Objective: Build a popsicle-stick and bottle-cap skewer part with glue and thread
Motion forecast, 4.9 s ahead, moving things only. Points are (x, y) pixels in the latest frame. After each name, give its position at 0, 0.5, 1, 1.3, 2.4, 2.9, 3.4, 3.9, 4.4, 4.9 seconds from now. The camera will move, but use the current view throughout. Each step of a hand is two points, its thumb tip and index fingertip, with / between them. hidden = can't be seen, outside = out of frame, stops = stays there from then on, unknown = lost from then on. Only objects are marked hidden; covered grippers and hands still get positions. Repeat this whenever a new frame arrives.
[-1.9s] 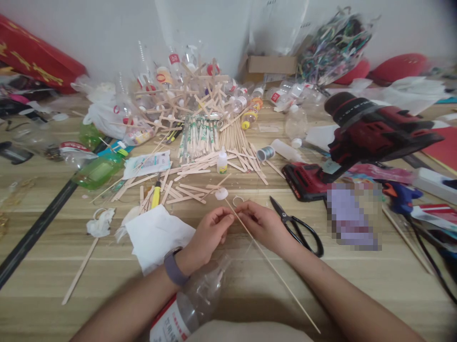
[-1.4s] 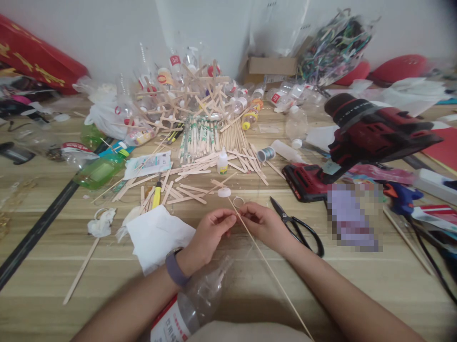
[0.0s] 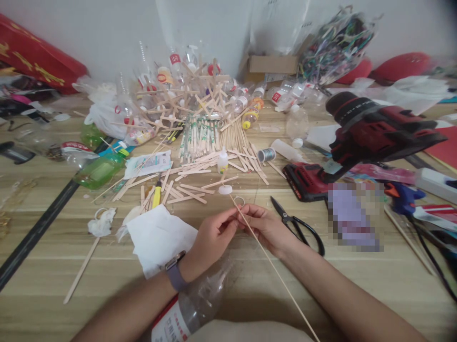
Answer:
wooden skewer with white bottle cap and popsicle sticks: (266, 255) (266, 254) (264, 254) (264, 254) (258, 256) stops
left hand: (235, 222)/(243, 208) (238, 222)/(244, 206) (240, 215)/(239, 213) (238, 215)/(237, 222) (236, 213)/(233, 218) (233, 216)/(235, 219) (238, 216)/(236, 223) (237, 212)/(235, 221) (237, 215)/(234, 220) (235, 217)/(234, 222)

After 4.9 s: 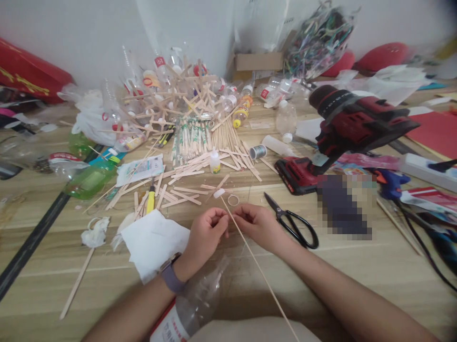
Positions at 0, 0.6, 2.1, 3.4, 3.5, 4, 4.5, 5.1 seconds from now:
right hand: (230, 216)/(236, 226) (230, 215)/(233, 224) (230, 216)/(232, 219) (228, 214)/(233, 218) stops

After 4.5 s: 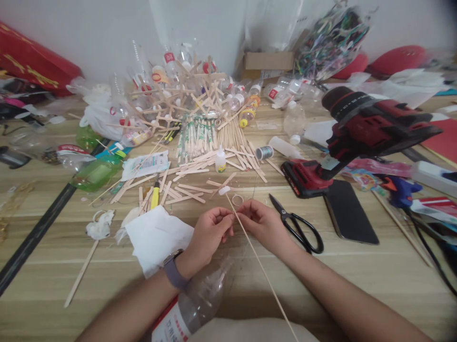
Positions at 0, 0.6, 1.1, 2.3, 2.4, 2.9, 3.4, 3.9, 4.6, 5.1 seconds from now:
wooden skewer with white bottle cap and popsicle sticks: (256, 254) (255, 253) (254, 255) (252, 255) (256, 255) (268, 255) (263, 257) (263, 259) (268, 258) (269, 263)
left hand: (236, 213)/(235, 219) (238, 213)/(234, 222) (239, 214)/(233, 225) (239, 214)/(238, 217) (240, 216)/(240, 218) (240, 217)/(237, 224) (241, 220)/(234, 224) (240, 221)/(240, 227) (245, 215)/(234, 224) (244, 220)/(242, 227)
right hand: (234, 213)/(238, 216) (239, 213)/(236, 216) (239, 216)/(237, 221) (243, 213)/(241, 217) (245, 210)/(244, 213) (245, 202)/(247, 207) (240, 209)/(242, 211) (239, 213)/(244, 214) (240, 211)/(243, 212) (242, 212)/(245, 216)

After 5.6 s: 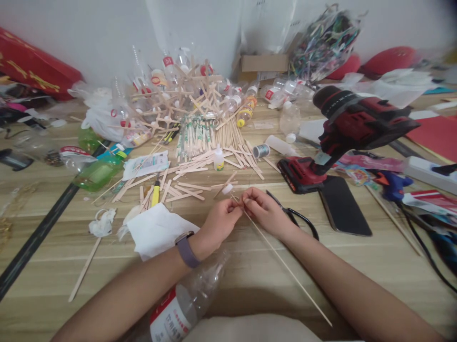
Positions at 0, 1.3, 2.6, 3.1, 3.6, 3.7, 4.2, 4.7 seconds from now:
wooden skewer with white bottle cap and popsicle sticks: (271, 247) (265, 250) (266, 253) (253, 250) (260, 253) (261, 254) (259, 251) (256, 253)
thin thread: (242, 206) (234, 207) (234, 209) (234, 209) (233, 209) (234, 209) (235, 214) (232, 215)
left hand: (242, 208)/(244, 213) (229, 214)/(233, 213) (231, 208)/(232, 212) (232, 208)/(234, 209) (231, 206)/(230, 208) (232, 208)/(231, 208) (230, 214)/(233, 214) (231, 211)/(229, 221)
right hand: (242, 201)/(244, 204) (242, 206)/(241, 210) (231, 215)/(233, 213) (228, 215)/(232, 215) (229, 212)/(236, 218) (230, 214)/(237, 219) (235, 220)/(239, 223) (232, 219)/(234, 223)

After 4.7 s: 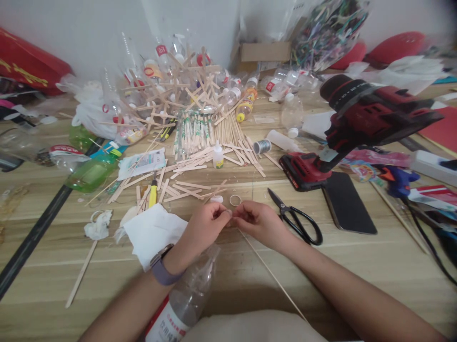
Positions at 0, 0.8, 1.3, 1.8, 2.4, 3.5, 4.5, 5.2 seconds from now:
wooden skewer with white bottle cap and popsicle sticks: (258, 256) (268, 257) (267, 256) (263, 256) (261, 256) (263, 256) (270, 250) (263, 253)
thin thread: (233, 216) (234, 215) (234, 215) (234, 216) (233, 216) (234, 209) (238, 207) (238, 210)
right hand: (232, 219)/(235, 224) (236, 219)/(238, 222) (239, 219)/(237, 223) (235, 218)/(241, 222) (232, 216)/(238, 223) (231, 213)/(235, 217) (242, 204)/(246, 207) (244, 210)/(245, 215)

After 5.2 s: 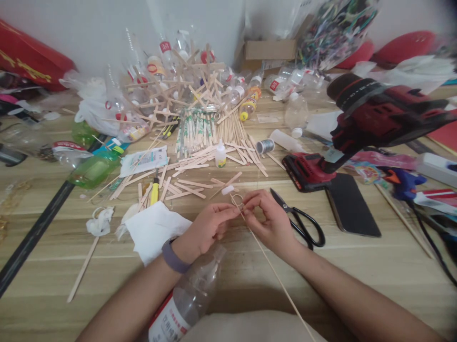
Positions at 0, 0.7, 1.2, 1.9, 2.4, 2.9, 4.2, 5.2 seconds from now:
wooden skewer with white bottle cap and popsicle sticks: (265, 254) (266, 254) (266, 255) (269, 253) (272, 251) (264, 254) (262, 253) (238, 257)
left hand: (243, 208)/(235, 218) (241, 214)/(244, 221) (238, 216)/(246, 223) (240, 212)/(249, 219) (238, 208)/(236, 216) (237, 208)/(234, 218) (237, 209)/(233, 218) (236, 210)/(228, 219)
right hand: (246, 210)/(247, 215) (247, 209)/(247, 212) (246, 206)/(247, 209) (246, 202)/(251, 205) (249, 199)/(250, 202) (245, 209)/(242, 209) (247, 207)/(244, 208) (250, 212)/(244, 217)

